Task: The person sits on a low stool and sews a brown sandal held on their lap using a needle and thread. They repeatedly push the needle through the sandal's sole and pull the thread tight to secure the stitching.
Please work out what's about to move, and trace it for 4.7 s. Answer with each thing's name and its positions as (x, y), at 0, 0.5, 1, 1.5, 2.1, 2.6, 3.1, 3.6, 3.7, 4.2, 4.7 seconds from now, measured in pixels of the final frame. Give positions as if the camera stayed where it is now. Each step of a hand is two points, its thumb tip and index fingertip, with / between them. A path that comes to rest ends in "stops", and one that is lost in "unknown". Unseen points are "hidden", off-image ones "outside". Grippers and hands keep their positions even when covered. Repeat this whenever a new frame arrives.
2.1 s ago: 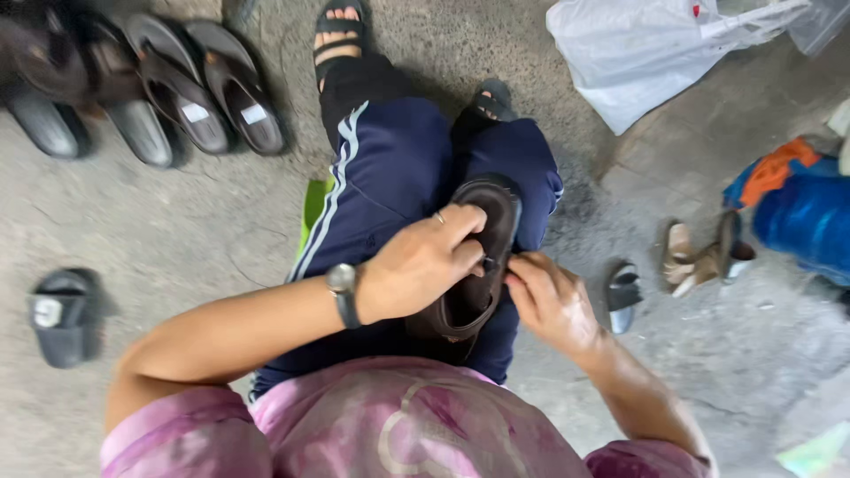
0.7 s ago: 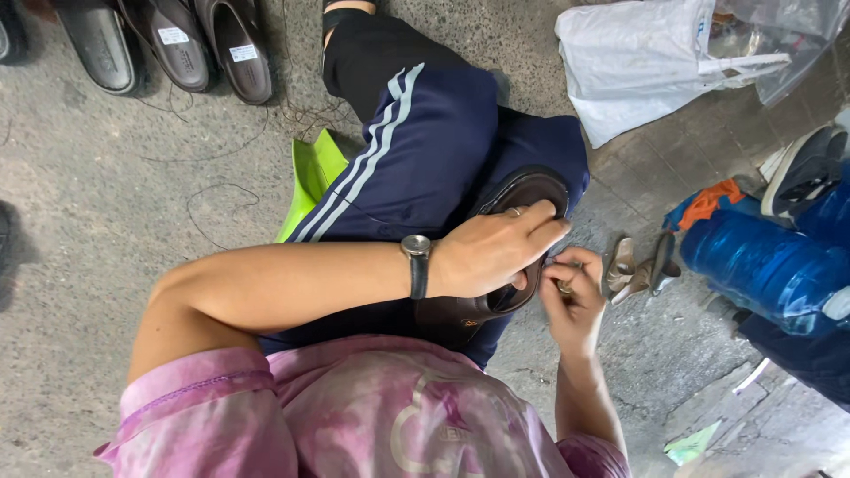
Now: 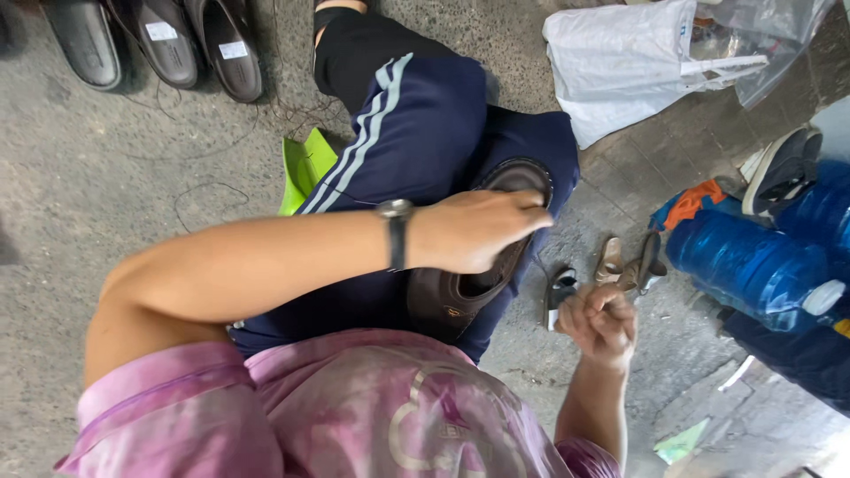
brown leather sandal: (481, 259) (477, 241) (497, 253) (492, 250) (491, 258) (477, 254) (485, 256) (494, 249) stops
sewing awl needle: (608, 308) (638, 267) (531, 280) (530, 256) (517, 248) (508, 243) hidden hidden hidden (528, 268) (524, 238)
thin dark thread: (545, 272) hidden hidden hidden hidden (408, 210) hidden hidden hidden hidden hidden
left hand: (494, 241)/(537, 229) (312, 60)/(307, 67) (519, 263)/(489, 261) (478, 101)/(503, 97) (504, 259)/(542, 197) (484, 261)/(492, 233) (454, 249)/(516, 232) (470, 224)/(468, 229) (394, 158)/(403, 156) (558, 252)/(544, 277) (493, 233)/(523, 193)
right hand: (596, 315)/(592, 313) (608, 267)/(612, 262) (529, 254)/(534, 227) (540, 268)/(532, 237) (519, 259)/(516, 242) (513, 257)/(520, 243) (533, 302)/(512, 271) (572, 282)/(566, 279) (740, 299)/(759, 290) (535, 239)/(531, 215) (543, 252)/(523, 230)

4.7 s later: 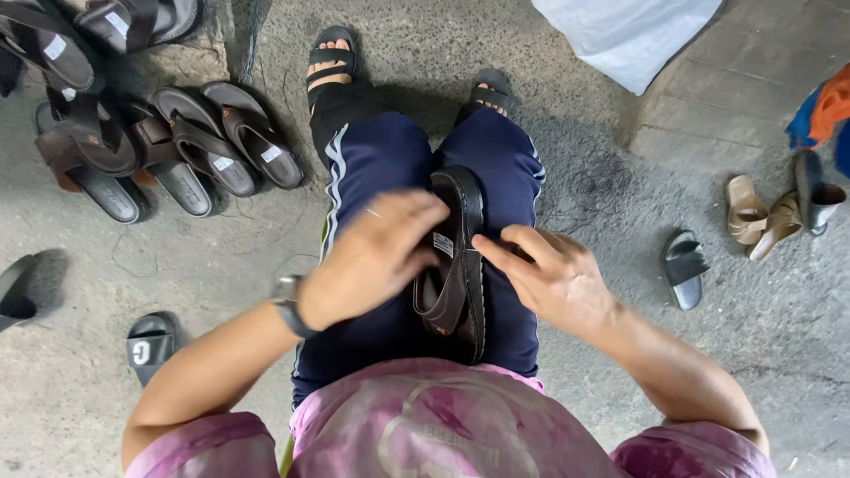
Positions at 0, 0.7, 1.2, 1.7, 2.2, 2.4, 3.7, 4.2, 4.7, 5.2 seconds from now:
brown leather sandal: (452, 263) (451, 262) (457, 257) (459, 265) (443, 275) (430, 277) (425, 244) (433, 242) (417, 228) (437, 238)
sewing awl needle: (481, 248) (480, 241) (482, 246) (523, 272) (568, 299) (646, 278) hidden (466, 225) (472, 230) (449, 222)
thin dark thread: hidden hidden hidden hidden (534, 288) hidden hidden hidden (337, 207) (360, 213)
left hand: (439, 256)/(444, 213) (478, 277)/(464, 216) (463, 266)/(472, 229) (497, 282)/(497, 234) (482, 282)/(489, 218) (445, 254)/(457, 230) (238, 162)/(262, 150) (456, 249)/(453, 207) (427, 240)/(442, 244) (424, 237)/(415, 203)
right hand: (507, 256)/(475, 242) (493, 251)/(485, 239) (496, 262)/(491, 243) (553, 296)/(533, 301) (550, 292)/(549, 297) (618, 290)/(622, 304) (490, 241)/(465, 227) (504, 231)/(475, 219) (473, 243)/(473, 221) (467, 235)/(460, 217)

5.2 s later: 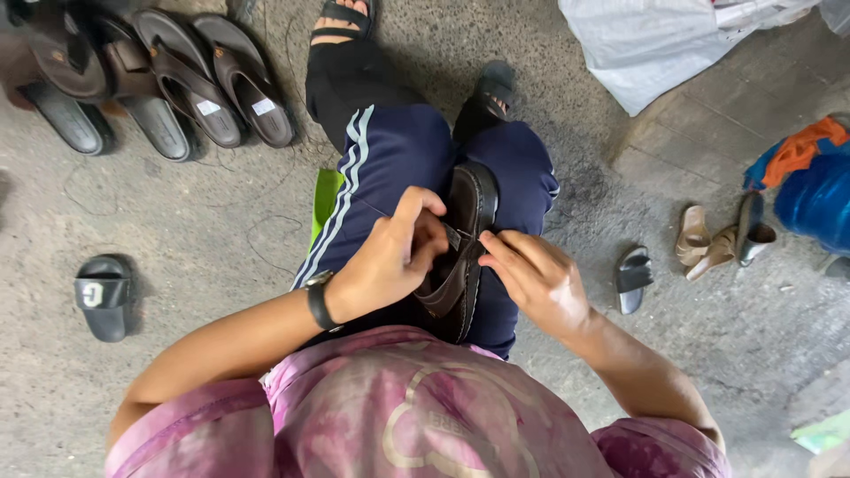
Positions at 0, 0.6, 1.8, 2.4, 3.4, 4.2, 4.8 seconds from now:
brown leather sandal: (458, 252) (472, 251) (474, 269) (475, 250) (470, 245) (460, 245) (459, 241)
sewing awl needle: (470, 238) hidden (517, 266) hidden (526, 264) (501, 229) (485, 230)
thin dark thread: (382, 212) hidden hidden hidden hidden hidden (371, 198)
left hand: (440, 245)/(439, 213) (481, 253)/(492, 229) (478, 259)/(488, 223) (372, 149)/(386, 133) (511, 159)/(512, 186) (401, 201)/(398, 193) (477, 251)/(460, 240)
right hand: (485, 252)/(482, 236) (543, 276)/(497, 239) (500, 271)/(512, 276) (660, 244)/(656, 214) (515, 233)/(496, 219) (529, 238)/(493, 221) (493, 241)/(490, 229)

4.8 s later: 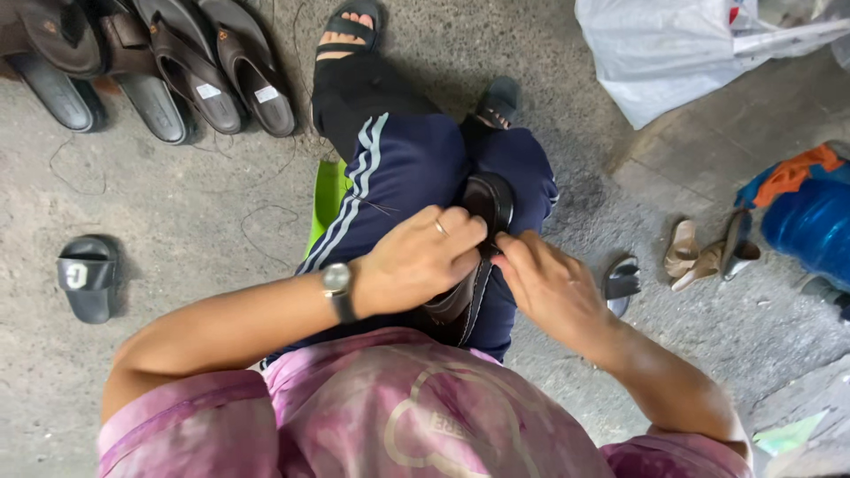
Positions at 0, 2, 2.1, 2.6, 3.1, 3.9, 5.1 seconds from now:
brown leather sandal: (469, 260) (485, 284) (485, 284) (482, 261) (482, 267) (479, 256) (490, 282)
sewing awl needle: (493, 247) hidden hidden (517, 253) hidden hidden (540, 273)
left hand: (486, 271)/(469, 258) (319, 136)/(330, 141) (346, 166)/(361, 131) (485, 163)/(489, 183) (232, 94)/(226, 75) (496, 273)/(481, 272) (473, 277)/(507, 219)
right hand: (500, 258)/(497, 246) (789, 288)/(782, 297) (731, 254)/(725, 258) (522, 227)/(502, 212) (538, 258)/(516, 245) (505, 253)/(503, 237) (510, 266)/(512, 262)

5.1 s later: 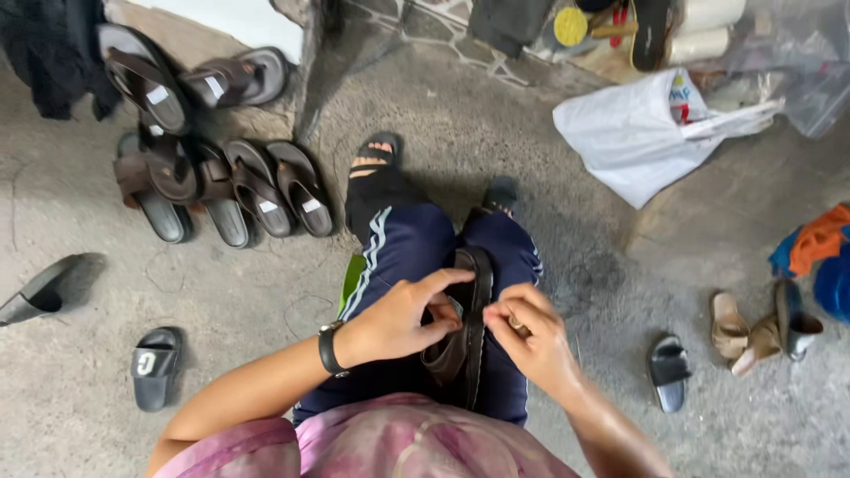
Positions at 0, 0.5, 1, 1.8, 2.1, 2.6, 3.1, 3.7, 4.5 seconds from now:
sewing awl needle: (511, 323) (505, 318) (499, 313) (491, 297) (484, 293) (479, 293) (481, 296) (522, 301) (481, 301)
thin dark thread: hidden hidden hidden (398, 279) (395, 279) (390, 279) (385, 279) (491, 296) (459, 295)
left hand: (452, 327)/(475, 276) (457, 301)/(439, 281) (453, 294)/(445, 293) (253, 189)/(251, 169) (466, 310)/(465, 274) (476, 311)/(467, 281) (460, 295)/(461, 284) (474, 328)/(474, 261) (466, 316)/(474, 286)
right hand: (486, 318)/(487, 314) (559, 283)/(569, 293) (496, 319)/(494, 284) (512, 304)/(497, 294) (512, 301)/(488, 290) (496, 304)/(486, 292) (487, 304)/(486, 288) (498, 306)/(497, 298) (461, 310)/(461, 302)

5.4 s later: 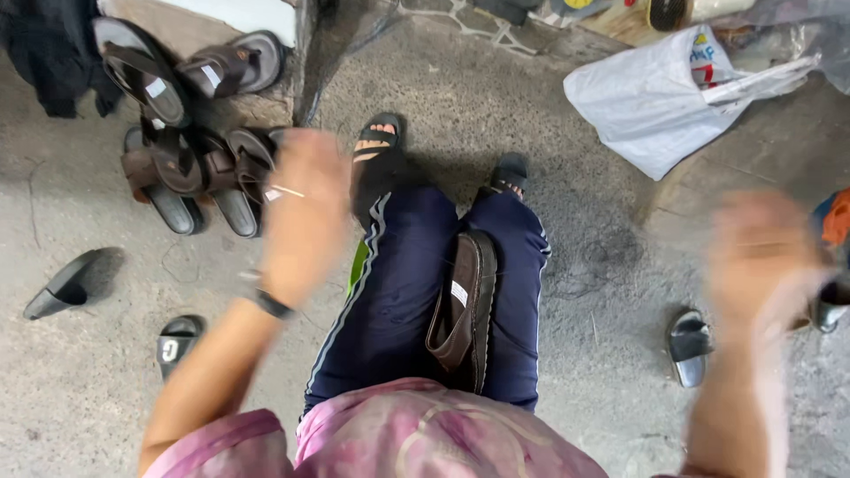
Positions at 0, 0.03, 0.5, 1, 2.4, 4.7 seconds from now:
sewing awl needle: (492, 284) (492, 284) (496, 283) (494, 276) (482, 274) (497, 261)
thin dark thread: hidden hidden hidden (417, 263) (459, 275) (415, 253)
left hand: (355, 179)/(354, 170) (394, 202)/(393, 185) (445, 206)/(456, 217) (258, 187)/(241, 169) (459, 274)/(454, 247) (289, 206)/(262, 180)
right hand: (688, 258)/(690, 232) (651, 256)/(652, 227) (503, 262)/(473, 257) (517, 283)/(504, 276) (498, 282)/(486, 268) (518, 269)/(495, 262)

